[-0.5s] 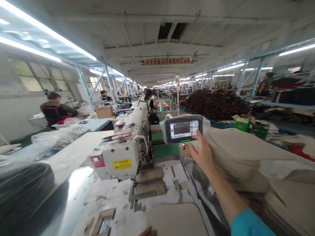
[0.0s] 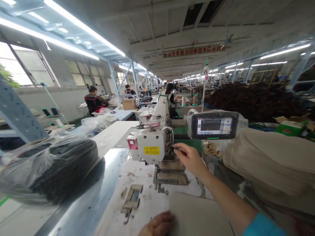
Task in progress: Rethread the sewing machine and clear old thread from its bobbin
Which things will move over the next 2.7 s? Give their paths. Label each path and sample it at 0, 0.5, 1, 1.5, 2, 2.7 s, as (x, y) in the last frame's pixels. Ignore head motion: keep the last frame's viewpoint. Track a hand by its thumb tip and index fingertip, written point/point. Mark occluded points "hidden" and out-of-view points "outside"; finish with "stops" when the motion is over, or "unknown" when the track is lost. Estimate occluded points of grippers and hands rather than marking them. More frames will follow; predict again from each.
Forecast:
pink-handled thread snips: (152, 125) (152, 125) (152, 125) (140, 113) (178, 150) (191, 149)
right hand: (176, 150)/(172, 148) (173, 151)/(171, 152) (173, 176)/(172, 182) (179, 159)/(175, 148) (170, 151)/(167, 158) (186, 149)/(179, 153)

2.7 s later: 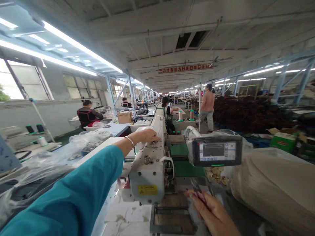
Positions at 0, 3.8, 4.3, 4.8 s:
pink-handled thread snips: (198, 192) outside outside outside
right hand: (192, 195)/(183, 195) outside unknown

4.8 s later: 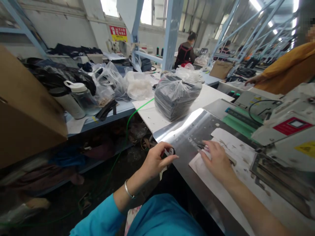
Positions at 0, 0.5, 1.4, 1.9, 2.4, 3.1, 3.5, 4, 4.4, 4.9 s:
pink-handled thread snips: (202, 146) (205, 147) (210, 149) stops
small metal bobbin: (169, 151) (193, 153) (229, 164) (232, 172) (223, 176) (235, 176) (227, 177) (230, 178) (225, 179) (229, 178)
left hand: (177, 156)/(171, 150) (183, 157)/(180, 148) unknown
right hand: (199, 150)/(200, 142) (192, 154)/(196, 146) (227, 166)/(227, 156) (237, 179)/(231, 165) (228, 181)/(222, 168) (237, 179)/(234, 170) (233, 182)/(225, 169) (238, 185)/(229, 171) (233, 184)/(223, 170) (238, 186)/(227, 172)

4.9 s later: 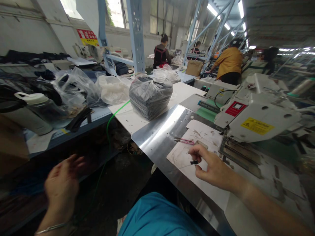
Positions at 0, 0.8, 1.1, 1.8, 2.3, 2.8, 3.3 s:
small metal bobbin: (194, 162) (190, 163) (176, 165) (172, 167) (185, 162) (180, 164) (182, 161)
right hand: (201, 167)/(191, 157) (196, 167)/(187, 157) (183, 169)/(173, 160) (178, 170)/(166, 160) (187, 168)/(177, 157) (184, 172)/(173, 156) (188, 165)/(179, 153)

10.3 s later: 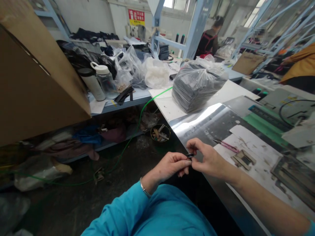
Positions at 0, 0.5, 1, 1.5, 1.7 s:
small metal bobbin: (190, 155) (200, 153) (190, 154) (198, 154) (191, 154)
left hand: (191, 162)/(191, 164) (103, 150)/(102, 155) (177, 153)/(179, 156) (114, 141)/(116, 145) (168, 151)/(169, 148)
right hand: (196, 158)/(189, 150) (204, 156)/(197, 148) (195, 157)/(188, 149) (203, 158)/(196, 150) (197, 158)/(190, 150)

